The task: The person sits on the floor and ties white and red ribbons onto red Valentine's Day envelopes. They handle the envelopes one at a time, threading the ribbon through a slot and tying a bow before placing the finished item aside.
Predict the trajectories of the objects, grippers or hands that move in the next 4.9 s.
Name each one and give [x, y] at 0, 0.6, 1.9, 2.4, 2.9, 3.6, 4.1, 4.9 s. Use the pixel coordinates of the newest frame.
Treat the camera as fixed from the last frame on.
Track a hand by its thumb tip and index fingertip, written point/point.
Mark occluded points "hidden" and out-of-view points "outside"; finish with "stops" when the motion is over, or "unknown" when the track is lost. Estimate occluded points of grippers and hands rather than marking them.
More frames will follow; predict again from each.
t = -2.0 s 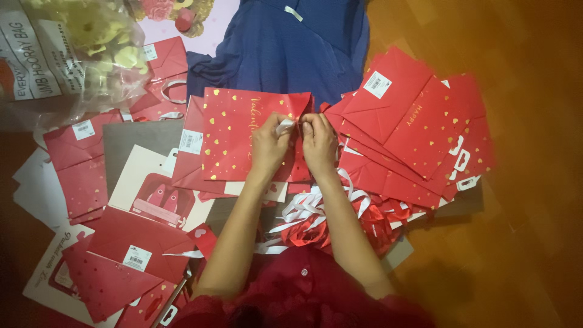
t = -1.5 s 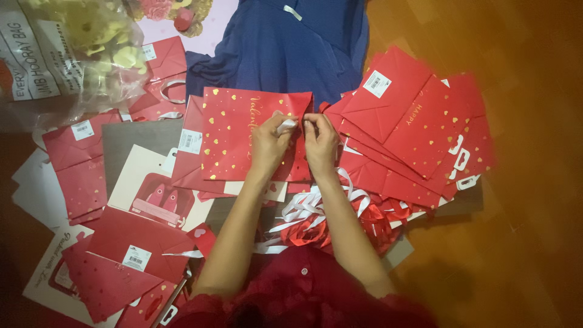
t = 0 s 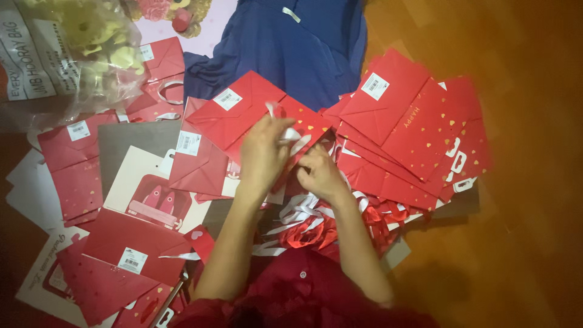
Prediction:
red gift bag with gold hearts: [258, 126] [262, 127] [260, 143] [260, 142] [257, 143] [260, 140] stops
white ribbon bunch: [290, 136] [291, 142] [266, 136] [303, 137] [290, 141] [283, 144] [286, 145] [289, 155]
left hand: [285, 141]/[292, 119] [296, 146]/[294, 144] [270, 135]/[276, 113] [310, 153]/[305, 124] [297, 148]/[298, 142] [297, 145]/[295, 141] [300, 143]/[296, 138] [300, 149]/[295, 145]
right hand: [301, 169]/[301, 169] [310, 157]/[302, 160] [303, 151]/[303, 137] [318, 163]/[317, 119] [308, 155]/[322, 124] [305, 151]/[306, 146] [305, 149]/[308, 146] [311, 150]/[308, 150]

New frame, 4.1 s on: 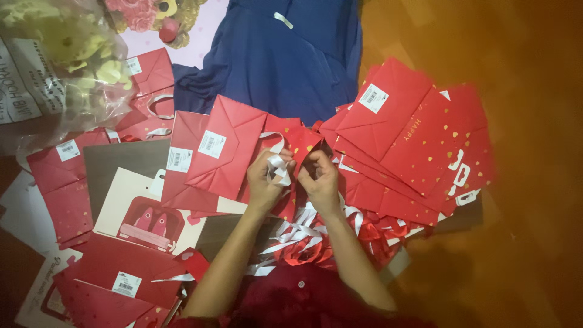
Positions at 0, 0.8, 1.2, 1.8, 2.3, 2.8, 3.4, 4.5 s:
white ribbon bunch: [279, 167] [282, 179] [280, 178] [284, 172] [285, 168] [284, 164] [284, 163] [269, 169]
left hand: [293, 164]/[289, 159] [293, 172]/[287, 168] [289, 171]/[286, 165] [294, 166]/[288, 162] [290, 164]/[288, 157] [286, 165]/[288, 158] [287, 164]/[286, 156] [282, 172]/[274, 154]
right hand: [299, 168]/[302, 165] [305, 168]/[302, 168] [304, 164]/[303, 167] [305, 166]/[307, 163] [303, 165]/[306, 162] [303, 162]/[308, 154] [301, 162]/[303, 160] [298, 166]/[302, 161]

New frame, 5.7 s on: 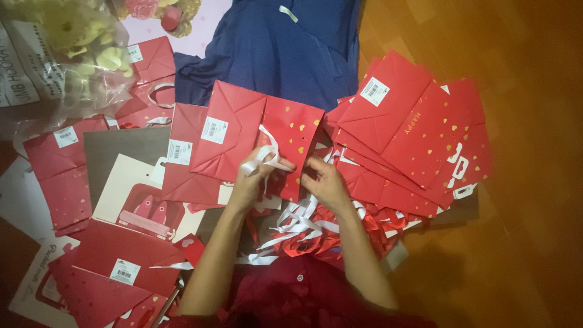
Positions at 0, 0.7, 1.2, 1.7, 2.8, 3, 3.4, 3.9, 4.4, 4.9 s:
white ribbon bunch: [264, 159] [273, 152] [282, 167] [287, 167] [280, 168] [281, 168] [279, 165] [276, 163] [275, 164] [294, 213]
left hand: [272, 158]/[279, 161] [292, 158]/[286, 147] [279, 178]/[283, 160] [288, 179]/[281, 166] [283, 170]/[287, 158] [287, 171]/[288, 160] [276, 169]/[284, 160] [267, 168]/[273, 158] [277, 160]/[275, 157] [301, 227]/[302, 211]
right hand: [298, 176]/[294, 167] [297, 175]/[294, 165] [294, 176]/[296, 168] [296, 169]/[295, 162] [296, 168]/[295, 167] [298, 166]/[298, 163] [297, 166]/[296, 163] [295, 160]/[296, 165] [289, 162]/[300, 151] [313, 162]/[311, 159]

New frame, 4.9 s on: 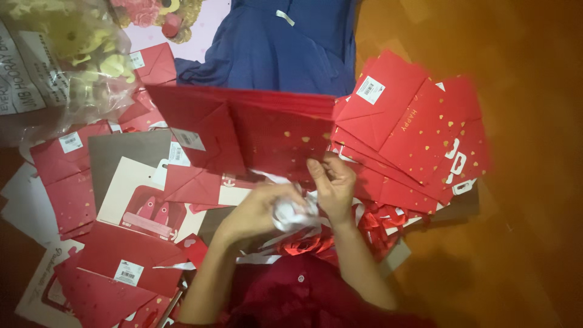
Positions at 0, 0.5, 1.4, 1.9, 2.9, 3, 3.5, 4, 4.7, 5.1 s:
red gift bag with gold hearts: [253, 135] [262, 130] [353, 112] [373, 106] [392, 122] stops
cream and red gift bag with truck picture: [214, 178] [214, 178] [214, 178] [214, 178] [214, 178] [214, 178] [260, 154] [252, 148] stops
red ribbon: hidden hidden [310, 168] [310, 168] hidden hidden hidden hidden hidden [274, 152]
left hand: [301, 226]/[301, 210] [299, 193]/[299, 179] [363, 180]/[369, 167] [383, 176]/[391, 165] [297, 166]/[288, 134] [295, 163]/[287, 135] [293, 158]/[288, 131] [289, 149]/[285, 124] [280, 154]/[280, 149] [277, 156]/[266, 154]
right hand: [312, 163]/[311, 160] [314, 162]/[317, 173] [393, 155]/[389, 159] [432, 151]/[438, 136] [290, 150]/[287, 135] [291, 149]/[288, 136] [294, 146]/[303, 122] [293, 147]/[294, 127] [293, 146]/[289, 138] [293, 146]/[288, 139]

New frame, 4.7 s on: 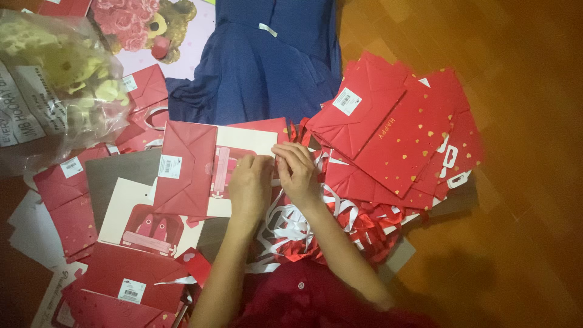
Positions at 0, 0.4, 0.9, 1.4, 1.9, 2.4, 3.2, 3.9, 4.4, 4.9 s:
cream and red gift bag with truck picture: [215, 169] [217, 170] [223, 167] [231, 163] [227, 162] [219, 159] [220, 152] [218, 159] stops
red ribbon: hidden [262, 165] [268, 161] [276, 156] [271, 149] [270, 168] [245, 161] [244, 157] [248, 156] [256, 156]
left hand: [269, 166]/[268, 160] [266, 168]/[256, 167] [274, 164]/[272, 165] [280, 163]/[279, 168] [272, 155]/[263, 139] [275, 159]/[276, 148] [260, 146]/[262, 142] [265, 146]/[268, 145] [269, 146]/[270, 144] [276, 148]/[273, 140]
right hand: [281, 157]/[275, 149] [281, 157]/[275, 150] [279, 165]/[274, 148] [271, 172]/[273, 148] [273, 174]/[275, 148] [278, 176]/[280, 141] [289, 160]/[287, 143] [280, 157]/[277, 144] [284, 159]/[284, 151] [284, 152]/[285, 139]

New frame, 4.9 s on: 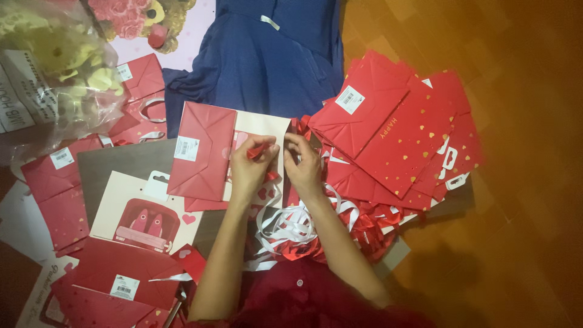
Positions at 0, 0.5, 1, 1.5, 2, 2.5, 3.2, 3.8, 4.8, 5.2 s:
red ribbon: [256, 153] [258, 162] [259, 165] [256, 163] [259, 163] [261, 162] [255, 161] [256, 166] [255, 161] [255, 159]
left hand: [276, 145]/[273, 138] [274, 149]/[272, 147] [275, 150]/[271, 149] [270, 149]/[269, 148] [273, 150]/[268, 149] [276, 150]/[272, 148] [269, 147]/[268, 149] [262, 164]/[263, 146] [270, 155]/[266, 155] [272, 155]/[269, 153]
right hand: [284, 149]/[285, 137] [284, 152]/[287, 147] [284, 152]/[287, 149] [283, 154]/[285, 151] [284, 150]/[286, 144] [289, 152]/[285, 145] [285, 152]/[286, 146] [283, 149]/[287, 144] [285, 162]/[281, 152] [284, 164]/[283, 153]

